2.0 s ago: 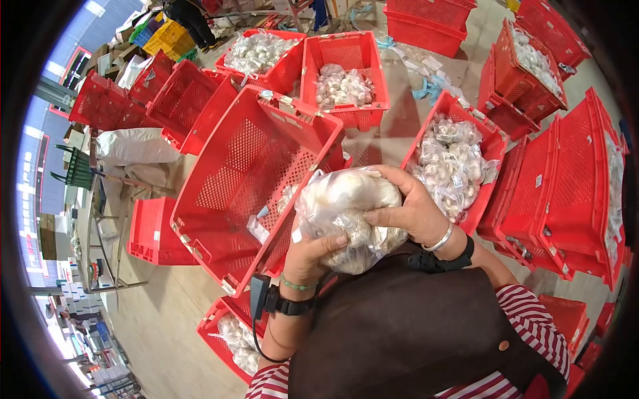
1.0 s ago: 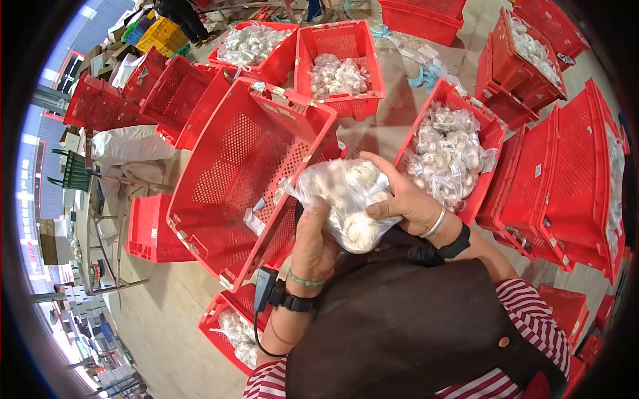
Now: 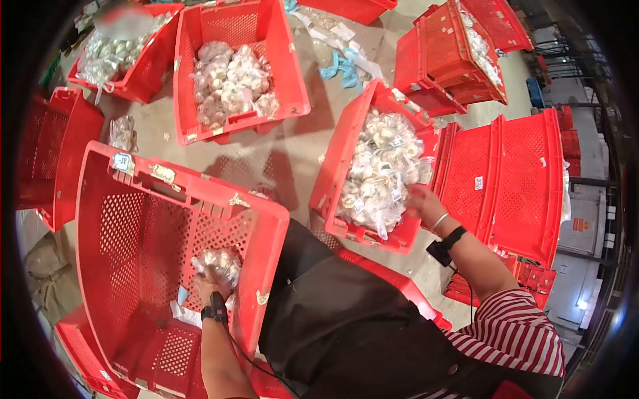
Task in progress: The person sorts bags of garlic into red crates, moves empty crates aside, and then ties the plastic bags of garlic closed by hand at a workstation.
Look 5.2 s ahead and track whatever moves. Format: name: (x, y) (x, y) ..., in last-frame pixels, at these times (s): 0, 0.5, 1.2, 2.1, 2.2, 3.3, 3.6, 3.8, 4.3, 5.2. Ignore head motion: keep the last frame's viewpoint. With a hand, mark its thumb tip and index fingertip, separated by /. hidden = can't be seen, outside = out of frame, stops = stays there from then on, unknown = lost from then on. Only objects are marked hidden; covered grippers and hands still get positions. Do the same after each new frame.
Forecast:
clear plastic bag of garlic: (219, 267) (213, 278) (359, 397) (383, 353) (383, 354) (361, 323) (371, 322) (365, 322) (369, 322) (397, 240)
red perforated crate with paper labels: (175, 274) (175, 274) (175, 274) (175, 274) (175, 274) (175, 274) (175, 274) (175, 274) (175, 274) (160, 281)
left hand: (226, 284)/(208, 266) (210, 293)/(208, 286) outside/(341, 390) (409, 398)/(400, 371) (413, 398)/(403, 377) (409, 395)/(381, 374) (426, 395)/(397, 374) outside/(396, 377) outside/(421, 391) outside/(276, 392)
right hand: (409, 198)/(409, 187) (392, 253)/(388, 242) outside (453, 356)/(417, 363) (458, 362)/(422, 359) (432, 360)/(410, 337) (449, 374)/(446, 336) (442, 374)/(430, 340) (449, 397)/(430, 375) (470, 273)/(464, 269)

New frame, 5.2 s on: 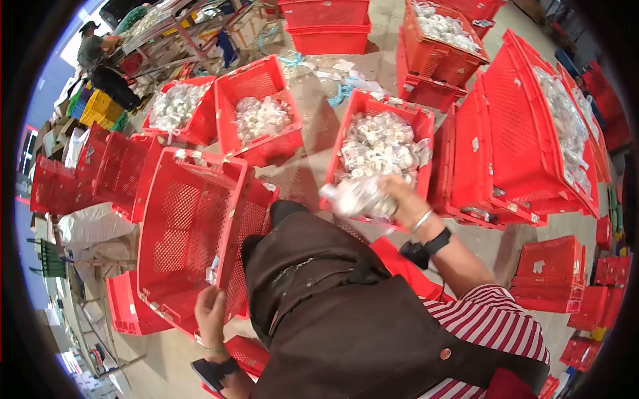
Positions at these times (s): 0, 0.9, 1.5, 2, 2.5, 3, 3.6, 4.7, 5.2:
clear plastic bag of garlic: (359, 197) (366, 182) (366, 182) (366, 182) (366, 182) hidden hidden hidden hidden
red perforated crate with paper labels: (198, 239) (213, 249) (202, 237) (205, 220) (210, 191) (275, 153) (403, 151) (325, 147) (316, 158)
left hand: (221, 296)/(217, 286) (197, 333)/(202, 336) (176, 324)/(186, 329) unknown
right hand: (381, 184)/(376, 183) (231, 217)/(245, 219) (278, 241)/(294, 236) unknown

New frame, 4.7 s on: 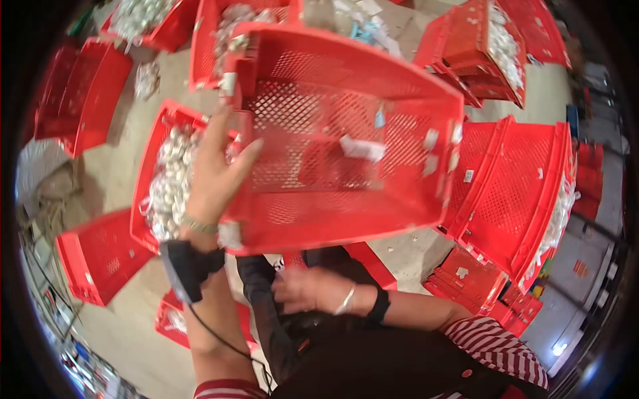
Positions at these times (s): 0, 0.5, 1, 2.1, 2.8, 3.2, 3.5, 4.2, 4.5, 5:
red perforated crate with paper labels: (339, 145) (323, 138) (381, 141) (408, 148) (410, 146) (406, 156) (417, 144) (407, 161) (406, 156) (394, 175)
left hand: (252, 148)/(221, 113) (302, 220)/(290, 208) (337, 166)/(326, 144) (346, 156)/(337, 138) (197, 261)/(199, 260) (168, 301)/(171, 300) (196, 255)/(198, 244) (329, 208)/(324, 178) (329, 193)/(330, 169) (321, 198)/(317, 177)
right hand: (296, 287)/(284, 272) (423, 144)/(438, 118) (444, 211)/(444, 210) (429, 221)/(428, 226) (415, 246)/(436, 242) (361, 226)/(392, 217) (416, 234)/(429, 240) (413, 262)/(410, 254) (419, 257)/(416, 252) (414, 259)/(409, 251)

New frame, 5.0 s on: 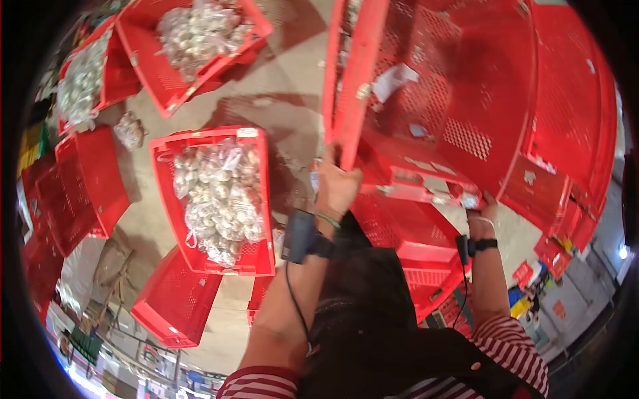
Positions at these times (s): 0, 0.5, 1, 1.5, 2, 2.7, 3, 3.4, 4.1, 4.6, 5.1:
red perforated crate with paper labels: (434, 100) (430, 59) stops
empty red plastic crate: (411, 244) (401, 246) (390, 265) (377, 258) (389, 248) (369, 238) (363, 241) (351, 225) (351, 225) hidden hidden
clear plastic bag of garlic: hidden hidden hidden hidden hidden hidden hidden hidden (218, 238) (232, 212) (245, 304)
left hand: (358, 169)/(343, 142) (301, 239)/(295, 230) (277, 278)/(276, 267) (357, 273)/(356, 265) (360, 298)/(358, 279) (305, 301)/(303, 290) (220, 308)/(221, 305) (268, 335)/(272, 336) (261, 317)/(256, 314) (249, 302)/(243, 301) (240, 309)/(245, 288)
right hand: (485, 190)/(478, 181) (454, 259)/(467, 256) (427, 311)/(435, 302) (438, 318)/(435, 304) (465, 312)/(453, 300) (392, 298)/(404, 297) (379, 275)/(398, 263) (356, 255)/(360, 242) (260, 250)/(254, 243) (246, 201)/(232, 182) (269, 306)/(251, 314)

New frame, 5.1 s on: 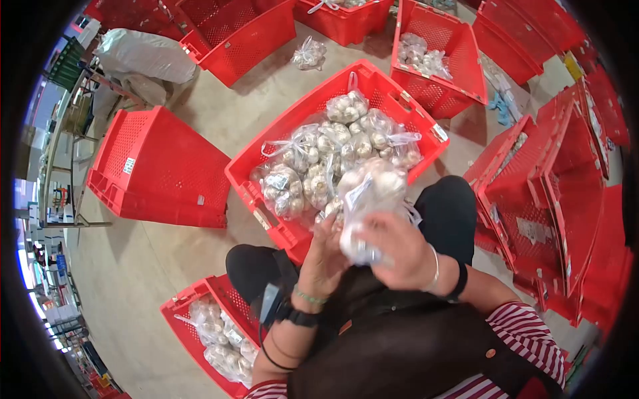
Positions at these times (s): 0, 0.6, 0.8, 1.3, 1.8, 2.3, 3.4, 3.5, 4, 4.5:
clear plastic bag of garlic: (372, 207) (403, 330) (412, 341) (425, 319) (404, 291) (408, 284) (471, 268) (469, 269) (418, 271) (573, 237)
left hand: (315, 225)/(346, 215) (406, 351)/(384, 292) (394, 357)/(386, 300) (419, 337)/(401, 296) (379, 307)/(386, 272) (398, 316)/(389, 263) (458, 304)/(443, 245) (459, 302)/(439, 243) (417, 309)/(389, 248) (355, 256)/(350, 240)
right hand: (377, 256)/(359, 233) (410, 342)/(418, 287) (434, 341)/(423, 295) (446, 309)/(431, 278) (426, 245)/(399, 248) (416, 269)/(402, 245) (474, 301)/(479, 248) (472, 300)/(478, 248) (421, 303)/(427, 252) (589, 254)/(594, 226)

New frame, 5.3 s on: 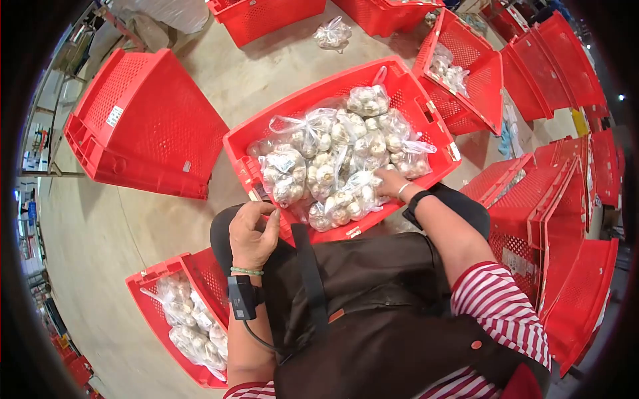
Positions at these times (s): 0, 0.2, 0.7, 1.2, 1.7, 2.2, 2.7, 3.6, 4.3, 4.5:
clear plastic bag of garlic: (349, 199) (347, 201) (446, 272) (444, 328) (432, 328) (427, 328) (427, 309) (426, 305) (567, 251) hidden
left hand: (276, 213)/(273, 210) (272, 212)/(268, 211) (312, 218)/(327, 211) (433, 343)/(435, 285) (424, 326)/(425, 291) (420, 312)/(421, 286) (420, 331)/(408, 273) (411, 323)/(400, 263) (272, 231)/(261, 222) (262, 226)/(257, 226)
right hand: (375, 193)/(373, 171) (374, 194)/(375, 178) (464, 297)/(480, 269) (490, 305)/(465, 258) (456, 323)/(451, 266) (450, 319)/(445, 267) (448, 288)/(435, 259) (453, 302)/(447, 269) (572, 258)/(574, 251) (515, 199)/(518, 182)

